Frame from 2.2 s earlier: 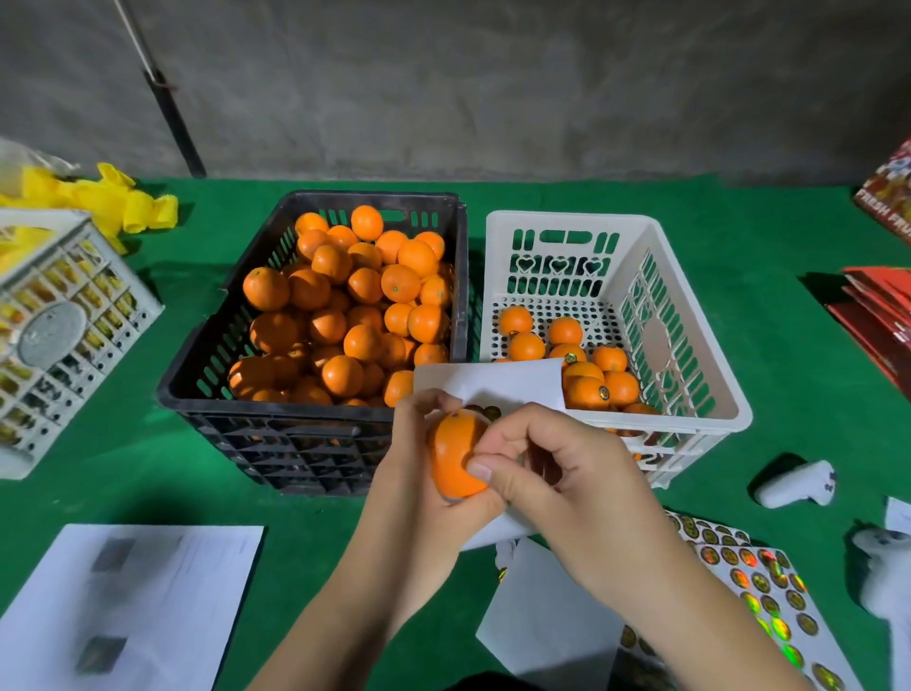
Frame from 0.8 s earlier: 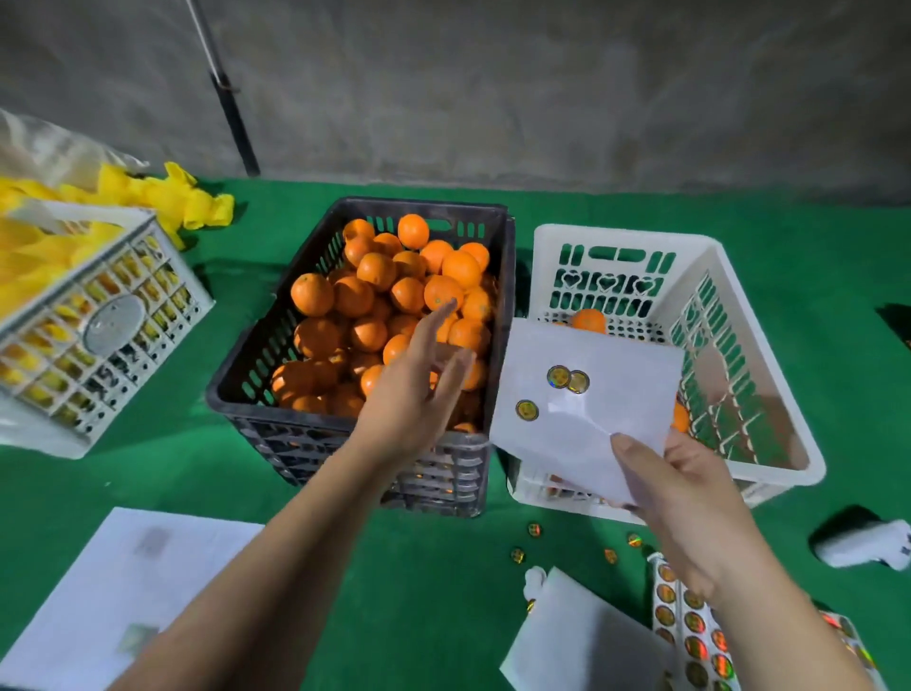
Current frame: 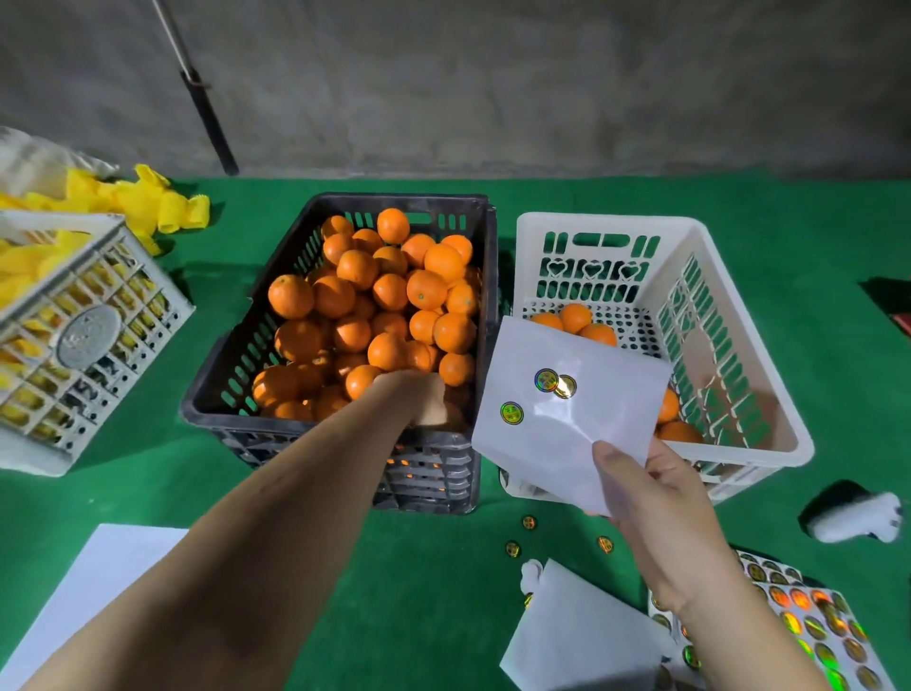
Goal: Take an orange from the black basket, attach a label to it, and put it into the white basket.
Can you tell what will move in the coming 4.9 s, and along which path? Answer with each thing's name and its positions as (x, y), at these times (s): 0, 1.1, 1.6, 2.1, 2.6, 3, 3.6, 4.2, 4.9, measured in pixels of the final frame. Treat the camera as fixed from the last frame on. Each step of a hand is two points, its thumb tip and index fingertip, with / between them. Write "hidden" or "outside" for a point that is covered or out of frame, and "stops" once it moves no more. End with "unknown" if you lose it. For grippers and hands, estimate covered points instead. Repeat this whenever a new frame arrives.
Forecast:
orange: hidden (510, 508) (522, 523) (522, 522) (521, 508) (522, 506) (559, 451) hidden hidden
nearly empty white sticker sheet: (569, 410) (582, 483) (589, 503) (592, 505) (603, 496) (614, 476) (577, 501) (508, 376) (519, 359)
round gold sticker: (565, 386) (582, 452) (576, 452) (606, 452) (547, 477) hidden hidden hidden hidden
round gold sticker: (547, 380) (562, 444) (583, 464) (604, 486) hidden hidden hidden (500, 350) (519, 341)
round gold sticker: (511, 413) hidden hidden hidden hidden hidden (508, 486) (448, 374) (473, 355)
left hand: (435, 412)/(426, 413) (534, 541)/(507, 477) (534, 553)/(513, 482) (545, 552)/(519, 491) (533, 529)/(512, 489) (545, 519)/(522, 494) (501, 458)/(501, 482) (441, 351)/(445, 351) (419, 340)/(380, 342)
right hand: (603, 452)/(588, 422) (562, 471)/(569, 431) (584, 474)/(578, 473) (626, 439)/(612, 460) (572, 493)/(556, 480) (514, 563)/(528, 450) (554, 506)/(580, 392) (561, 383)/(549, 388) (569, 368)/(554, 351)

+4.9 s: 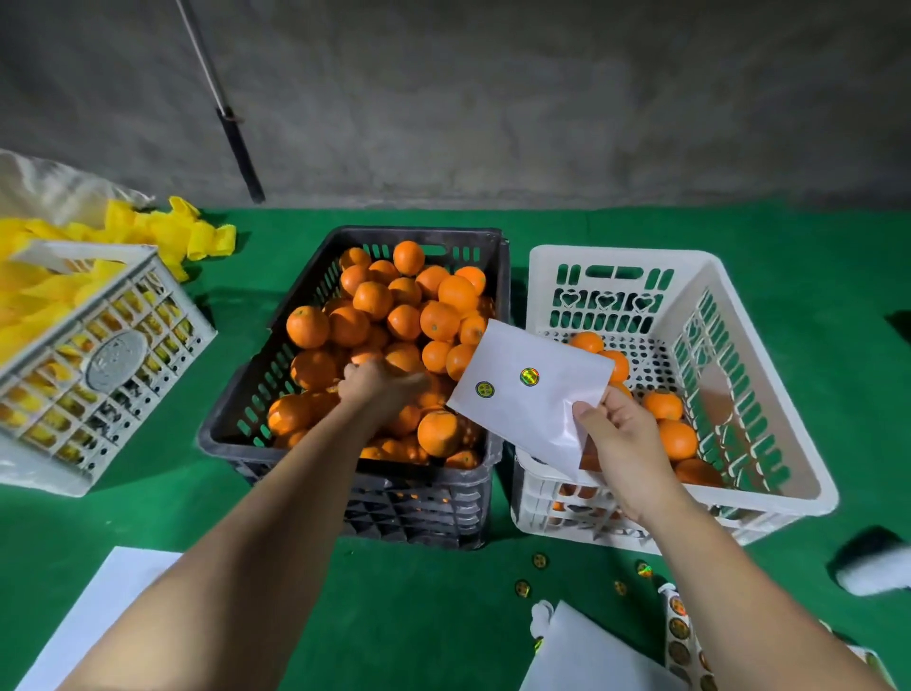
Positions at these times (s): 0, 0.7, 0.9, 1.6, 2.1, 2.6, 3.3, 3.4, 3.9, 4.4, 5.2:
orange: hidden (469, 502) (497, 536) (505, 538) (518, 550) (516, 543) hidden hidden hidden hidden hidden
orange: hidden hidden hidden hidden hidden hidden hidden hidden hidden (439, 386) (507, 529)
nearly empty white sticker sheet: (530, 395) (553, 521) (572, 560) (585, 559) (571, 557) (556, 599) (521, 493) (520, 485) (541, 440) (600, 411) (604, 471)
round gold sticker: (530, 376) (529, 484) (569, 516) (575, 508) (526, 525) hidden hidden hidden hidden hidden hidden
round gold sticker: (484, 389) (494, 548) (526, 588) hidden hidden hidden (460, 505) (460, 487) (484, 439) (534, 408) (552, 489)
left hand: (431, 372)/(392, 372) (517, 513)/(502, 465) (539, 570)/(522, 501) (546, 587)/(522, 499) (584, 609)/(545, 513) (571, 572)/(555, 511) (451, 468)/(456, 417) (461, 428)/(454, 383) (390, 398)/(401, 354) (432, 372)/(463, 361) (528, 572)/(510, 470)
right hand: (580, 404)/(565, 387) (595, 497)/(596, 462) (560, 542)/(568, 496) (588, 520)/(590, 525) (549, 541)/(532, 510) (509, 624)/(503, 500) (598, 432)/(567, 428) (563, 490)/(542, 469) (581, 462)/(574, 435) (635, 451)/(620, 420) (565, 530)/(559, 492)

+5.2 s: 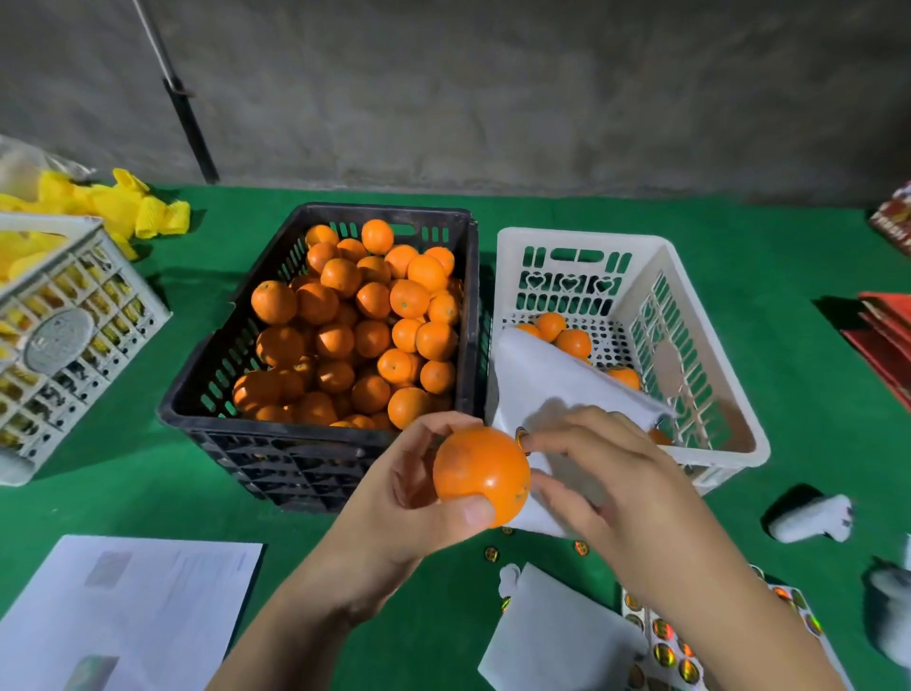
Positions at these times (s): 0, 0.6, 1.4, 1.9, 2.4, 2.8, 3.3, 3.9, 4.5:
orange: (481, 474) (503, 501) (516, 498) (519, 503) (527, 500) (528, 498) (504, 484) (501, 529) hidden
nearly empty white sticker sheet: (569, 420) (566, 458) (554, 469) (555, 478) (565, 477) (589, 481) (570, 469) (568, 467) (485, 423)
round gold sticker: (522, 439) hidden hidden hidden (567, 455) (594, 437) (531, 477) hidden hidden
left hand: (501, 507)/(483, 424) (513, 567)/(498, 420) (535, 567)/(508, 426) (538, 575)/(513, 429) (546, 565)/(520, 428) (550, 558)/(519, 425) (538, 525)/(519, 441) (494, 473)/(520, 466) (428, 440)/(444, 423)
right hand: (533, 478)/(528, 443) (549, 484)/(545, 477) (555, 477)/(544, 466) (562, 470)/(556, 474) (577, 450)/(569, 465) (607, 439)/(595, 447) (556, 494)/(540, 478) (490, 579)/(500, 467) (586, 362)/(586, 348)

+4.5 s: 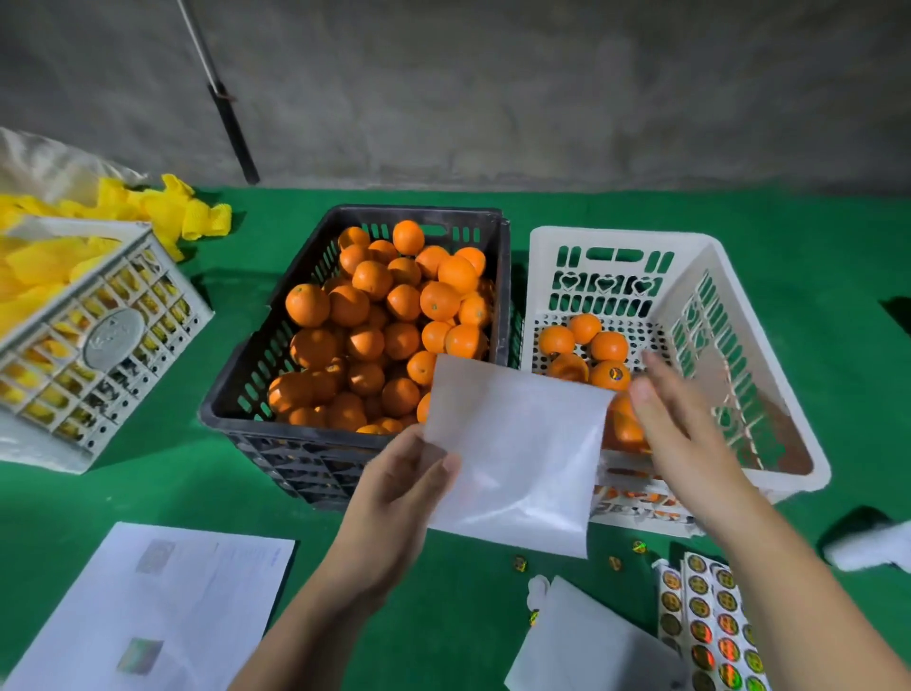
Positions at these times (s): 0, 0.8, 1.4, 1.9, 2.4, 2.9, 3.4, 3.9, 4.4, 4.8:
orange: hidden hidden (482, 372) (552, 570) (549, 661) (546, 685) (559, 644) (510, 605) (530, 623) (539, 630)
nearly empty white sticker sheet: (515, 453) (588, 314) (601, 365) (789, 660) outside outside stops
sheet of holographic stickers: outside outside outside outside outside outside (809, 668) (649, 665) (640, 672) outside
left hand: (456, 453)/(473, 435) (450, 371)/(470, 317) (512, 380)/(480, 344) (585, 615)/(557, 535) outside/(561, 641) outside/(555, 659) (590, 686)/(570, 624) (523, 623)/(542, 586) (562, 652)/(548, 596) (577, 666)/(559, 589)
right hand: (624, 375)/(624, 358) (602, 388)/(589, 371) (613, 399)/(604, 378) (745, 667)/(741, 675) (658, 664)/(660, 663) (693, 645)/(723, 611) (757, 676)/(772, 624) (605, 680)/(587, 630) (597, 647)/(603, 593) (599, 631)/(594, 600)

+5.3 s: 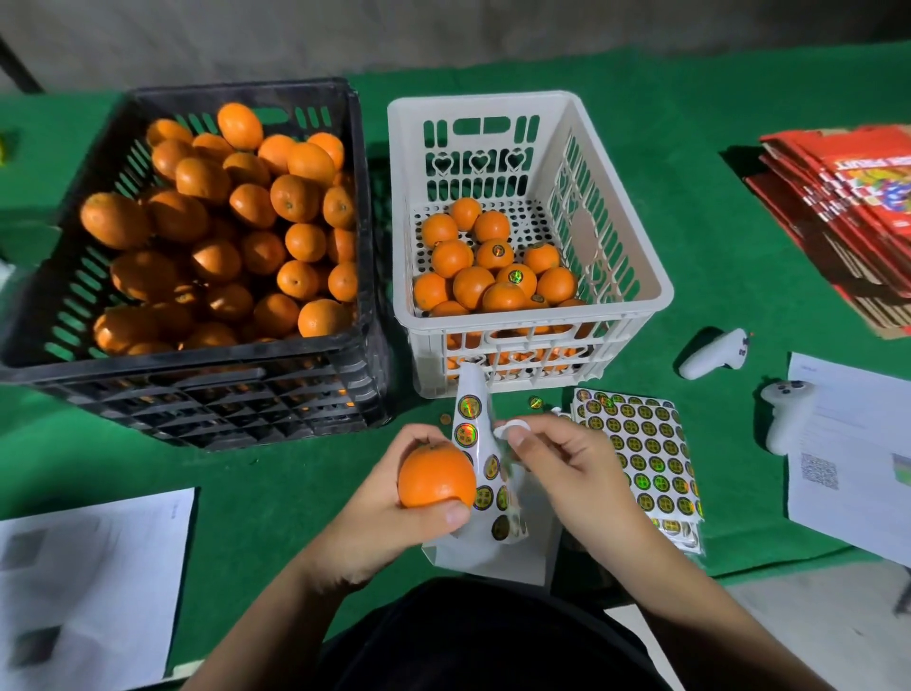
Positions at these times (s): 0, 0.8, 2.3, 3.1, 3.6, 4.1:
orange: (436, 482) (451, 452) (452, 446) (434, 440) (442, 429) (498, 259)
sheet of holographic stickers: (484, 456) (451, 401) (449, 384) (424, 378) (384, 333) (300, 331)
round gold sticker: (510, 429) (470, 430) (475, 450) (456, 439) (464, 436) hidden
left hand: (465, 513)/(452, 444) (505, 489)/(474, 413) (476, 462)/(469, 394) (461, 451)/(442, 376) (474, 451)/(411, 344) (300, 370)/(278, 333)
right hand: (513, 430)/(497, 429) (489, 451)/(471, 430) (473, 426)/(467, 432) (463, 440)/(492, 351) (460, 442)/(503, 354) (497, 242)/(582, 167)

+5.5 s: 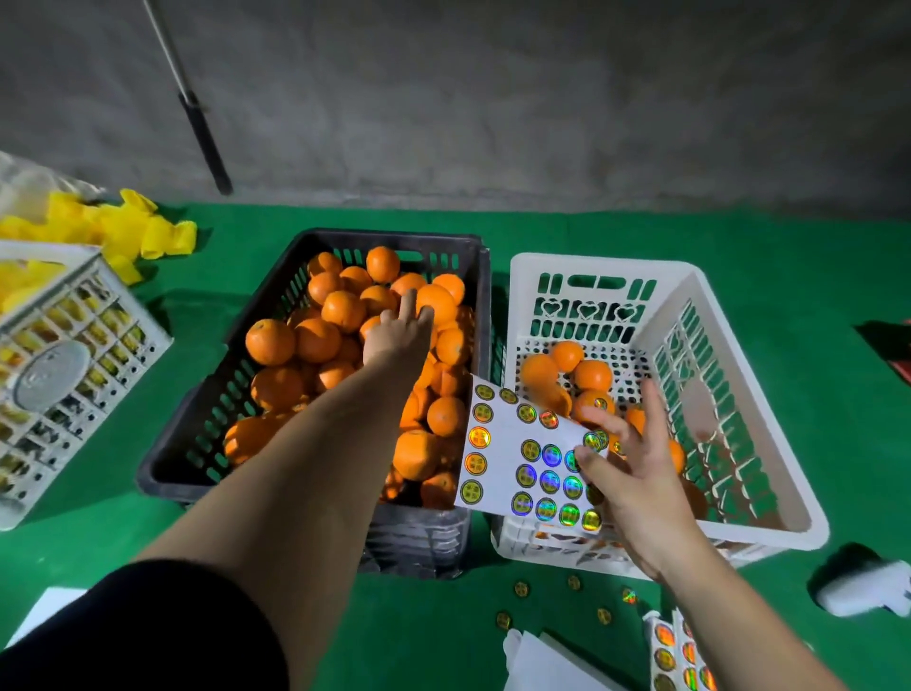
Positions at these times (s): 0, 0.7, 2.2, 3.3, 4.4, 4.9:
orange: hidden (448, 471) (530, 597) hidden hidden hidden
orange: hidden hidden hidden hidden (447, 359) (444, 533)
sheet of holographic stickers: (534, 459) (551, 467) (536, 512) (509, 461) (532, 447) (545, 528)
left hand: (407, 348)/(425, 304) (468, 473)/(480, 439) (561, 667)/(532, 546) (453, 459)/(453, 404) (453, 373)/(438, 354) (485, 571)/(486, 492)
right hand: (582, 451)/(647, 376) (600, 485)/(670, 406) (512, 671)/(528, 579) (552, 476)/(538, 445) (572, 467)/(596, 412) (592, 544)/(604, 445)

